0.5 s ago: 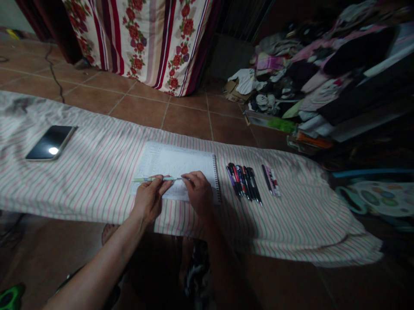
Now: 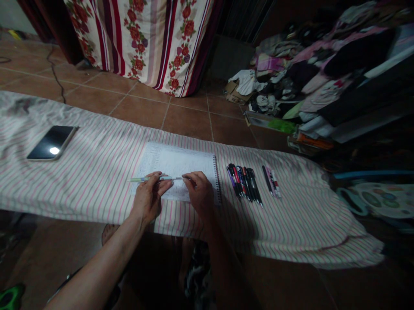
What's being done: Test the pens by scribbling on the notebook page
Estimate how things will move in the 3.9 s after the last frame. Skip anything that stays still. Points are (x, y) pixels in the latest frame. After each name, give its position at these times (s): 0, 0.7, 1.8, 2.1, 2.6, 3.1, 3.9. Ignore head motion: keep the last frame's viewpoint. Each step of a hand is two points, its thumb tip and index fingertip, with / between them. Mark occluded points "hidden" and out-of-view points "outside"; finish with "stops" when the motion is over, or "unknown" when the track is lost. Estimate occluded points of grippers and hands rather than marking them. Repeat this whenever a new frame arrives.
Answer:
left hand: (161, 175)/(161, 175) (168, 179)/(163, 174) (170, 177)/(161, 175) (167, 176)/(159, 175) (167, 177)/(159, 176) (165, 178)/(158, 177) (168, 179)/(160, 177)
right hand: (186, 178)/(182, 178) (185, 179)/(181, 179) (180, 180)/(178, 180) (183, 180)/(180, 180) (185, 181)/(184, 179) (191, 180)/(187, 176) (176, 182)/(174, 178)

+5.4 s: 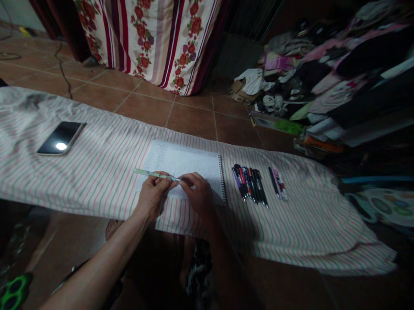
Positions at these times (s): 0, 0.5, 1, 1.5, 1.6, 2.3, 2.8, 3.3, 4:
light green pen barrel: (155, 174) (154, 173) (143, 169) (148, 170) (148, 171) (144, 172) (142, 171) (136, 172) (134, 174)
thin white ink refill: hidden hidden (183, 177) (191, 176) (192, 175) (185, 175) (182, 167) (174, 161) (174, 161)
left hand: (174, 177)/(168, 176) (172, 176)/(165, 174) (164, 173)/(158, 171) (165, 175)/(160, 172) (165, 175)/(159, 172) (165, 175)/(157, 174) (154, 174)/(152, 175) (148, 174)/(146, 175) (146, 177)/(145, 177)
right hand: (181, 181)/(179, 181) (182, 181)/(178, 179) (195, 179)/(189, 178) (201, 178)/(196, 176) (201, 178)/(195, 176) (192, 180)/(187, 177) (190, 177)/(183, 174) (179, 181)/(175, 177) (176, 179)/(172, 177)

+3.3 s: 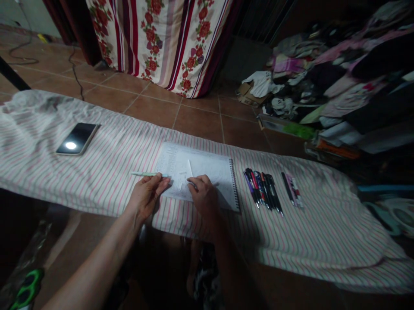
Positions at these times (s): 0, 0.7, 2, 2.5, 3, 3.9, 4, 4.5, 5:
light green pen barrel: (149, 174) (148, 176) (149, 177) (153, 175) (157, 176) (163, 177) (163, 176) stops
left hand: (161, 176)/(160, 178) (159, 179)/(159, 180) (155, 180)/(157, 179) (160, 178)/(160, 178) (165, 179)/(166, 178) (170, 182)/(171, 179) (170, 181)/(172, 179) (173, 180)/(173, 178) (170, 179)/(172, 176)
right hand: (190, 184)/(186, 180) (188, 182)/(183, 180) (183, 172)/(180, 170) (183, 174)/(182, 168) (185, 176)/(183, 169) (185, 177)/(180, 167) (187, 175)/(184, 166) (189, 174)/(187, 171) (187, 176)/(185, 174)

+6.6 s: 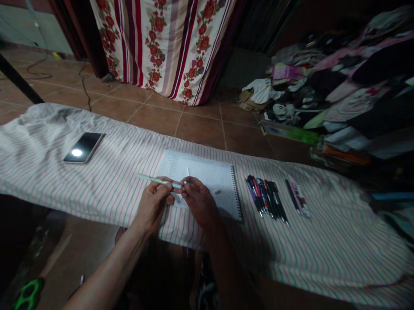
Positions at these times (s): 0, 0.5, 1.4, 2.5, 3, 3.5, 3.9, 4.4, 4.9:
light green pen barrel: (159, 181) (159, 180) (160, 183) (151, 186) (151, 186) (156, 186) (160, 186) stops
left hand: (174, 184)/(172, 182) (174, 185)/(172, 182) (180, 186)/(178, 183) (160, 185)/(160, 184) (162, 187)/(160, 184) unknown
right hand: (185, 184)/(184, 181) (184, 185)/(184, 183) (182, 185)/(183, 180) (183, 194)/(177, 193) (183, 190)/(180, 192) (185, 188)/(184, 187) (186, 189)/(184, 186) (187, 187)/(185, 184) (192, 185)/(191, 174)

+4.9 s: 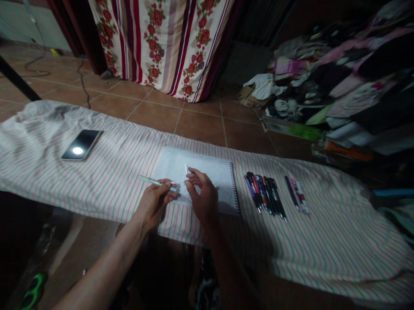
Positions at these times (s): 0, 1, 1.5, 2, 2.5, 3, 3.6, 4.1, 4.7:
thin white ink refill: (187, 170) (187, 170) (187, 170) (187, 170) (187, 170) (187, 170) (179, 174) (175, 173) (182, 177)
right hand: (189, 181)/(188, 170) (186, 183)/(185, 173) (183, 184)/(179, 178) (181, 186)/(177, 184) (178, 187)/(177, 184) (194, 181)/(192, 182) (190, 182)/(187, 180) (185, 181)/(180, 177) (184, 178)/(182, 173)

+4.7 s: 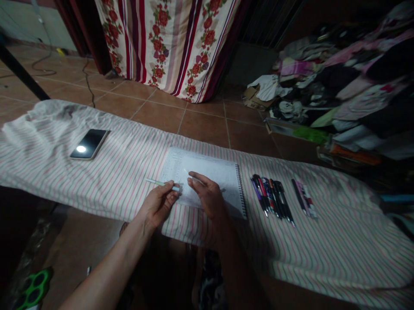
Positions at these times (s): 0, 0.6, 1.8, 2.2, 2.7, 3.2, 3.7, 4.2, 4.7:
light green pen barrel: (163, 184) (166, 185) (168, 185) (167, 185) (167, 186) (166, 187) (169, 188) (171, 188) (165, 185)
thin white ink refill: (197, 180) (208, 174) (205, 178) (204, 179) (203, 179) (202, 179) (203, 183) (207, 185) (215, 183)
left hand: (173, 184)/(173, 183) (176, 185)/(176, 185) (177, 185)/(179, 185) (177, 185)/(178, 185) (176, 185)/(176, 184) (176, 185)/(177, 184) (178, 186)/(178, 186) (180, 187)/(181, 187) (174, 184)/(173, 182)
right hand: (192, 179)/(190, 175) (211, 172)/(209, 170) (204, 174)/(199, 177) (203, 174)/(198, 177) (202, 176)/(197, 178) (193, 180)/(192, 179) (188, 184)/(186, 183) (188, 183)/(188, 184) (197, 181)/(197, 182)

